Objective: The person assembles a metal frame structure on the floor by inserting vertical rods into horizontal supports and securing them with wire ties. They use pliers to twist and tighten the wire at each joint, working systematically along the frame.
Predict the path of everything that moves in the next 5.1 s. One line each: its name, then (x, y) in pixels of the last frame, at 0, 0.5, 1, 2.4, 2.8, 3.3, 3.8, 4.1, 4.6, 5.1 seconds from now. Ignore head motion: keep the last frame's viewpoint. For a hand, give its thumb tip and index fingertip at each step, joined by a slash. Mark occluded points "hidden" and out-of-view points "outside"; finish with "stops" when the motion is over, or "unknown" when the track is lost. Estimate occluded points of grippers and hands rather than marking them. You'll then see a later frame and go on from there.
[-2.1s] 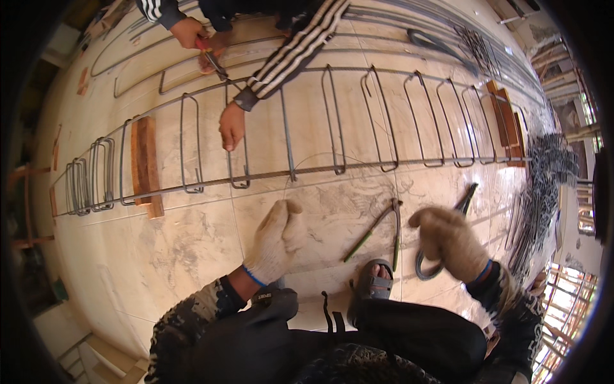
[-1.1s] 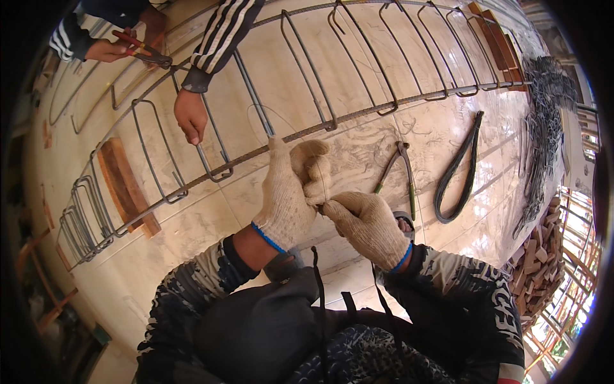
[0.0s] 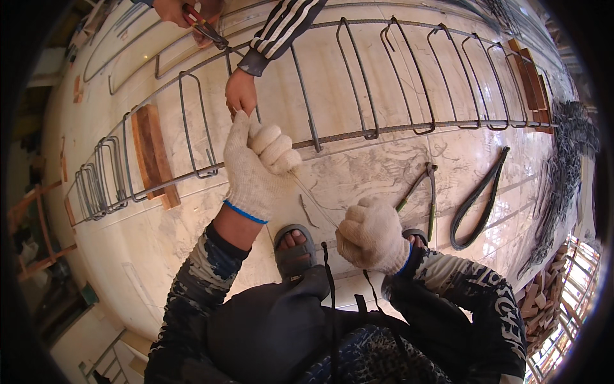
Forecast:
thin metal tie wire: (305, 190) (341, 182) (335, 173) (316, 181) (317, 169) (308, 199) (305, 142) (338, 175) (347, 188) (347, 170)
left hand: (238, 112)/(248, 139) (320, 152)/(341, 148) (326, 156)/(328, 153) (255, 117)/(274, 137) (257, 112)/(277, 138) (223, 105)/(232, 140) (277, 120)/(318, 126) (246, 108)/(251, 136) (245, 119)/(261, 134) (313, 131)/(339, 137)
right hand: (342, 237)/(350, 236) (343, 202)/(345, 198) (355, 186)/(349, 183) (346, 208)/(344, 201) (354, 213)/(354, 209) (343, 230)/(346, 227) (346, 211)/(352, 207) (370, 235)/(373, 221) (427, 176)/(406, 151) (355, 173)/(349, 193)

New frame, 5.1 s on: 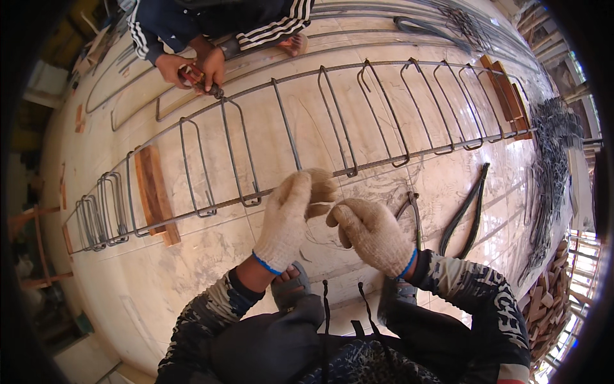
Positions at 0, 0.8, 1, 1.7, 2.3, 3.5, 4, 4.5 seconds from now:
thin metal tie wire: (331, 204) (332, 206) (337, 206) (352, 213) (351, 210) (358, 207) (360, 210) (368, 209)
left hand: (299, 172)/(322, 175) (323, 195)/(325, 206) (334, 198)/(337, 219) (312, 224)/(319, 237) (313, 234)/(310, 227) (308, 239)/(309, 240) (307, 227)/(304, 210) (335, 246)/(330, 258)
right hand: (337, 205)/(334, 224) (346, 200)/(330, 176) (351, 206)/(342, 197) (388, 202)/(387, 195) (394, 198)/(390, 188) (412, 181)/(407, 173) (418, 183)/(411, 175) (412, 187)/(406, 182)

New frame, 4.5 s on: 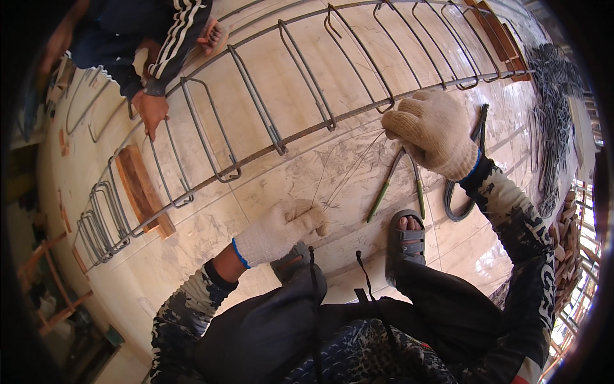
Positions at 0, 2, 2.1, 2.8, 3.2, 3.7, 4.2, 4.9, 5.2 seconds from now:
thin metal tie wire: (350, 165) (329, 204) (328, 206) (340, 207) (324, 202) (317, 131) (331, 135) (330, 132) (336, 132)
left hand: (319, 212)/(319, 224) (307, 201)/(309, 213) (306, 199)/(307, 208) (306, 213)/(306, 217) (306, 174)/(303, 164) (310, 113)/(298, 118) (328, 120)/(318, 125) (321, 110)/(314, 116) (335, 114)/(318, 116)
right hand: (399, 133)/(390, 128) (382, 223)/(376, 219) (380, 233)/(373, 229) (376, 195)/(377, 200) (357, 193)/(355, 203) (331, 131)/(325, 137) (336, 143)/(328, 148) (338, 142)/(337, 146) (342, 139)/(341, 138)

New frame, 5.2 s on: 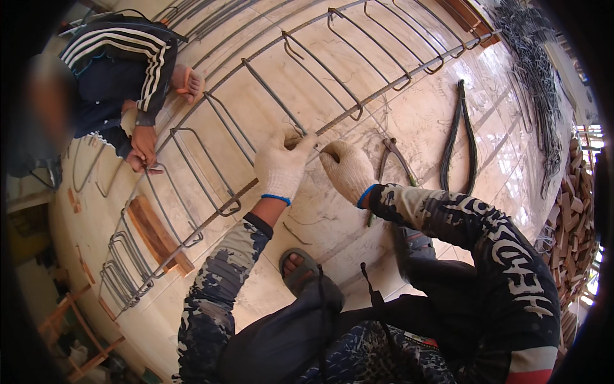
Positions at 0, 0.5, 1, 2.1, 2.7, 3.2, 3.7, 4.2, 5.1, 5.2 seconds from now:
left hand: (310, 134)/(297, 139) (310, 137)/(295, 139) (310, 136)/(295, 140) (307, 136)/(297, 140) (306, 136)/(298, 140) (306, 144)/(300, 146) (296, 134)/(293, 140) (290, 133)/(290, 138) (297, 143)/(293, 143) (299, 147)/(295, 145)
right hand: (324, 154)/(324, 154) (324, 158)/(325, 156) (319, 152)/(321, 149) (310, 153)/(318, 154) (310, 152)/(315, 152) (323, 156)/(324, 156) (330, 156)/(330, 155) (324, 168)/(325, 170) (322, 166)/(322, 168) (321, 158)/(321, 159)

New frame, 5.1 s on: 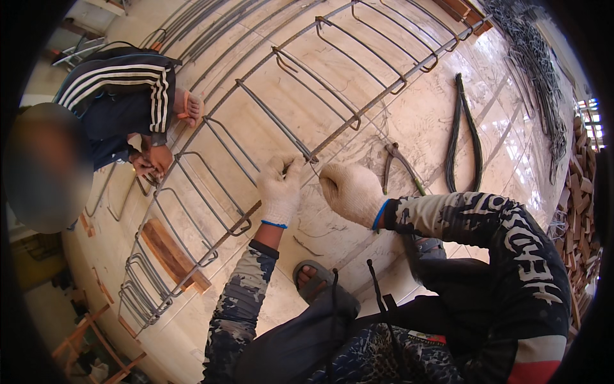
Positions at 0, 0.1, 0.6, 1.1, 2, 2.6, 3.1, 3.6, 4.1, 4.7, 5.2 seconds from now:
thin metal tie wire: (312, 167) (312, 167) (311, 152) (309, 152) (309, 152) (310, 155) (309, 159) (305, 158) (318, 156) stops
left hand: (299, 159)/(295, 159) (301, 163)/(297, 161) (307, 170)/(305, 163) (322, 165)/(303, 143) (316, 156)/(303, 148) (315, 160)/(304, 159) (316, 160)/(299, 159) (316, 161)/(304, 160) stops
right hand: (325, 180)/(326, 182) (323, 173)/(323, 173) (312, 134)/(311, 135) (307, 137)/(308, 137) (313, 136)/(313, 137) (306, 149)/(311, 141) (314, 152)/(316, 144) (300, 130)/(296, 120) (325, 159)/(313, 149) (317, 154)/(314, 147) (317, 154)/(314, 147)

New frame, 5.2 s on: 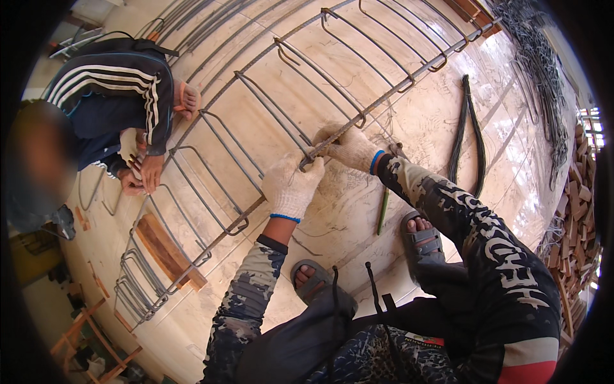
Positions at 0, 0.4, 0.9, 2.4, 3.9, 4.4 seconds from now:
left hand: (319, 159)/(306, 156) (320, 158)/(306, 156) (317, 160)/(308, 154) (319, 162)/(306, 157) (306, 161)/(300, 148) (306, 161)/(301, 155)
right hand: (320, 151)/(317, 144) (332, 146)/(333, 143) (340, 159)/(343, 160) (327, 161)/(325, 161) (326, 171)/(329, 173) (330, 173)/(334, 173)

